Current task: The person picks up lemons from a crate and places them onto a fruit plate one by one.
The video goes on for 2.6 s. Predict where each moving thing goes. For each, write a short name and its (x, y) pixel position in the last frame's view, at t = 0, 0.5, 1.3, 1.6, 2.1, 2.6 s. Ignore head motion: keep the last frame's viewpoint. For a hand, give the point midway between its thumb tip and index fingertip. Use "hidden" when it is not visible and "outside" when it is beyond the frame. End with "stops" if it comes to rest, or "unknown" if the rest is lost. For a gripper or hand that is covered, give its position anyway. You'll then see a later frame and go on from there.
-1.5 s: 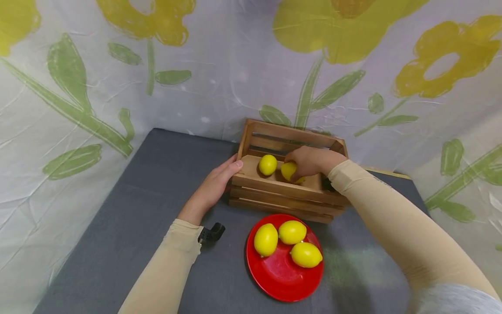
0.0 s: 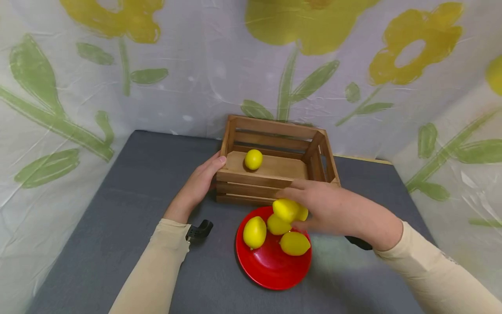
yellow lemon: (289, 209) (270, 246) (261, 256) stops
right hand: (281, 213) (265, 248) (256, 258) (256, 259) (255, 259) (260, 241)

